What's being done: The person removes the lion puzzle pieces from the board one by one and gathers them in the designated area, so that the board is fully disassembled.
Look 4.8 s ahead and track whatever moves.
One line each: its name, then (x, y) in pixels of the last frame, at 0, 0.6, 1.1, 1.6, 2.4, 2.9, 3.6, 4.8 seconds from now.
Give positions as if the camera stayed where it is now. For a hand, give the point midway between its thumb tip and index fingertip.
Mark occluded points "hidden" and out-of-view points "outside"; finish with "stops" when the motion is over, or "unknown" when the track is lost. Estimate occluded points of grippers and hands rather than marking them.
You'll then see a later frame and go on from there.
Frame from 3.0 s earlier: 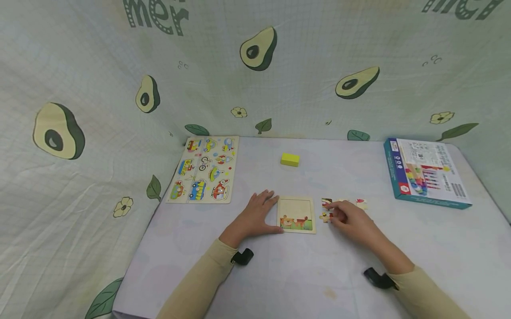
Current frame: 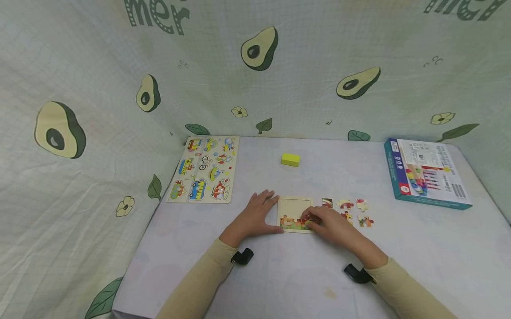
green and red-brown puzzle piece: (306, 224) (313, 223) (325, 227) (330, 234) stops
right hand: (307, 226) (315, 225) (327, 228) (333, 233) (333, 232) (332, 229) (315, 224) (298, 226)

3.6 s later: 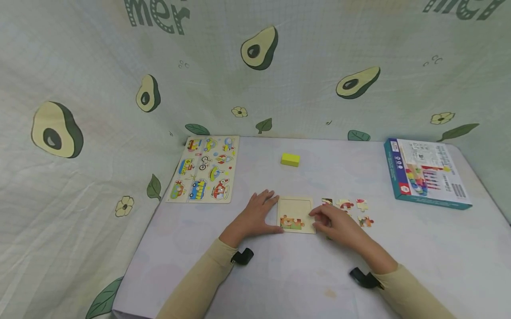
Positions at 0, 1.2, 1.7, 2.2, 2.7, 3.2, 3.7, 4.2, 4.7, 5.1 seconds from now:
green and tan puzzle piece: (296, 224) (296, 224) (295, 223) (296, 223) (306, 222) (322, 222) (341, 227) (349, 233) stops
right hand: (315, 223) (297, 225) (297, 226) (298, 224) (308, 224) (326, 224) (345, 226) (353, 234) stops

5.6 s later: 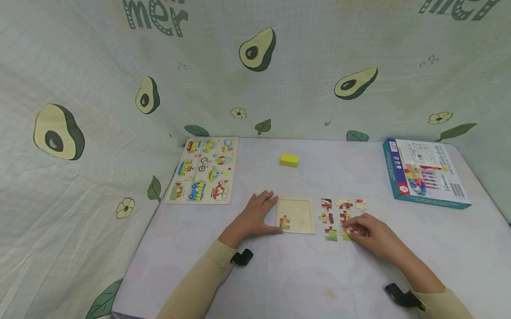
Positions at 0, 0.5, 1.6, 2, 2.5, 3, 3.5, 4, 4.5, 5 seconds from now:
orange and green puzzle piece: (284, 222) (284, 222) (284, 222) (284, 222) (284, 222) (284, 222) (285, 221) (284, 221) (288, 222) (297, 221)
right hand: (350, 234) (343, 228) (305, 218) (294, 218) (287, 222) (285, 223) (285, 222) (286, 222) (288, 223) (299, 221)

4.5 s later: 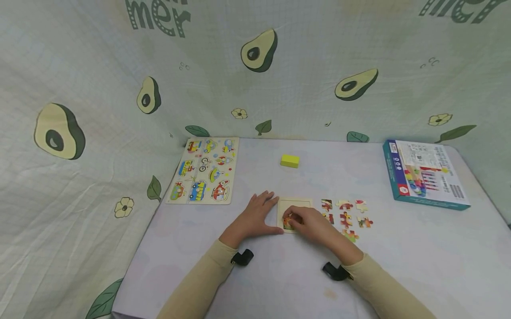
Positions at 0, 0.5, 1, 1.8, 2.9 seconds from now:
orange and green puzzle piece: (288, 222) (298, 221) (314, 222) (347, 225) (367, 236)
right hand: (288, 223) (300, 222) (316, 222) (348, 226) (369, 239)

